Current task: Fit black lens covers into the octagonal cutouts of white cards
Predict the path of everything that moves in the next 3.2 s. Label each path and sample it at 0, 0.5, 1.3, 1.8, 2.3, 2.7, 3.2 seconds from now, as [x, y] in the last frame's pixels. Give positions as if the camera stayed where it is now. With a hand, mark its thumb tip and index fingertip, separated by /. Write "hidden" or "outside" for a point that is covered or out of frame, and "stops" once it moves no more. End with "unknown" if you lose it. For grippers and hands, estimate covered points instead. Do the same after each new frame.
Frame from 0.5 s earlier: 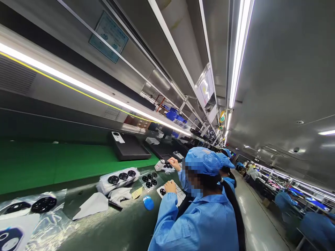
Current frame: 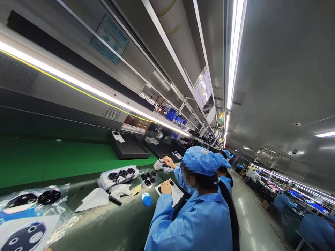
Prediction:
white card with octagonal camera module: [24, 238] outside [87, 248] outside [104, 247] [100, 250] outside
left hand: [177, 187]/[175, 182] outside unknown

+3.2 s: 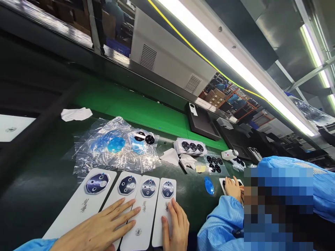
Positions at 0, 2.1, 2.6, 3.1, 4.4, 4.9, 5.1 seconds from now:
white card with octagonal camera module: [142, 213] [151, 200] stops
left hand: [109, 244]/[137, 225] [255, 210]/[253, 204] unknown

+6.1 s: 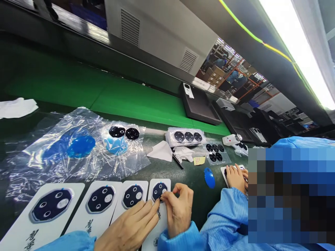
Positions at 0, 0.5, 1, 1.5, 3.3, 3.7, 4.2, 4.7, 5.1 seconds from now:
small black piece: [160, 199] [160, 198] [169, 187] [168, 187] [165, 202] [153, 207] [144, 206] [130, 204] [134, 200]
left hand: [143, 216]/[156, 215] [145, 217]/[156, 216] [143, 211]/[154, 209] [140, 210]/[154, 207] [114, 244]/[126, 233] [108, 228]/[126, 220] [107, 228]/[126, 221] [105, 230]/[125, 221] [104, 227]/[124, 220]
right hand: [169, 193]/[163, 195] [170, 194]/[163, 196] [173, 187]/[168, 189] [172, 186]/[167, 190] [170, 204]/[165, 200] [155, 203]/[150, 211] [143, 203]/[143, 203] [142, 198]/[132, 201] [142, 195]/[134, 198]

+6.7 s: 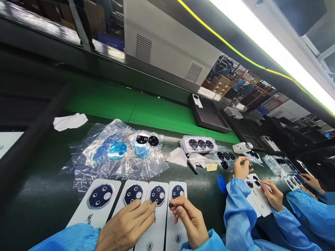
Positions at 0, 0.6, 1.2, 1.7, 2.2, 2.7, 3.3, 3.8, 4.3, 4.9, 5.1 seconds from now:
small black piece: [171, 205] [170, 203] [153, 197] [154, 196] [153, 196] [154, 196] [163, 204] [149, 212] [144, 212] [139, 198] [136, 198]
left hand: [148, 214]/[155, 214] [144, 208]/[154, 206] [141, 207]/[151, 209] [136, 209]/[150, 210] [137, 209]/[149, 210] [137, 208]/[149, 211] [123, 230]/[138, 223] [111, 222]/[127, 214] [112, 219]/[127, 213] [107, 220]/[126, 215] [109, 221]/[127, 215]
right hand: [176, 207]/[169, 203] [173, 205]/[168, 195] [160, 191]/[154, 195] [162, 188]/[155, 191] [160, 188]/[154, 192] [160, 188]/[154, 193] [168, 204]/[161, 202] [148, 214]/[152, 207] [142, 210]/[145, 211] [140, 198]/[138, 199] [140, 198]/[135, 198]

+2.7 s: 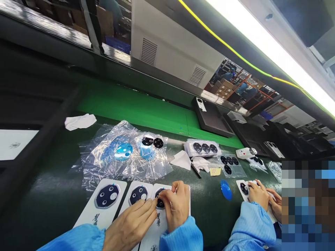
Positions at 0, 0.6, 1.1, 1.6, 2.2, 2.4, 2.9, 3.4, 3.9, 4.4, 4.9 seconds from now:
small black piece: [159, 198] [169, 206] [155, 214] [150, 214] [145, 199] [142, 200] [136, 201] [137, 200] [139, 200] [137, 201] [148, 205]
left hand: [144, 210]/[155, 213] [131, 231]/[144, 224] [119, 222]/[133, 215] [120, 219]/[133, 214] [116, 220]/[132, 216] [117, 220]/[133, 216] [117, 219]/[134, 213] [117, 221]/[133, 214] [115, 220]/[133, 212] [116, 221]/[133, 214] [116, 217]/[130, 212]
right hand: [164, 190]/[158, 195] [175, 207]/[167, 205] [156, 216]/[158, 209] [149, 212]/[150, 213] [146, 199]/[144, 200] [146, 199]/[141, 199] [146, 194]/[138, 199] [147, 193]/[138, 198] [148, 193]/[139, 199] [146, 193]/[139, 198] [154, 202]/[147, 206]

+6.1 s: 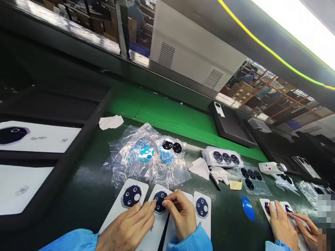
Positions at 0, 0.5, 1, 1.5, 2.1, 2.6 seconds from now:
small black piece: [163, 202] [156, 200] [158, 198] [158, 198] [158, 199] [170, 204]
left hand: [142, 218]/[156, 214] [142, 216]/[155, 210] [141, 216]/[154, 214] [140, 217]/[154, 214] [141, 220]/[154, 215] [138, 222]/[150, 219]
right hand: [163, 198]/[162, 201] [163, 195]/[157, 198] [166, 192]/[160, 196] [165, 193]/[159, 197] [165, 192]/[159, 199] [171, 203]/[166, 203]

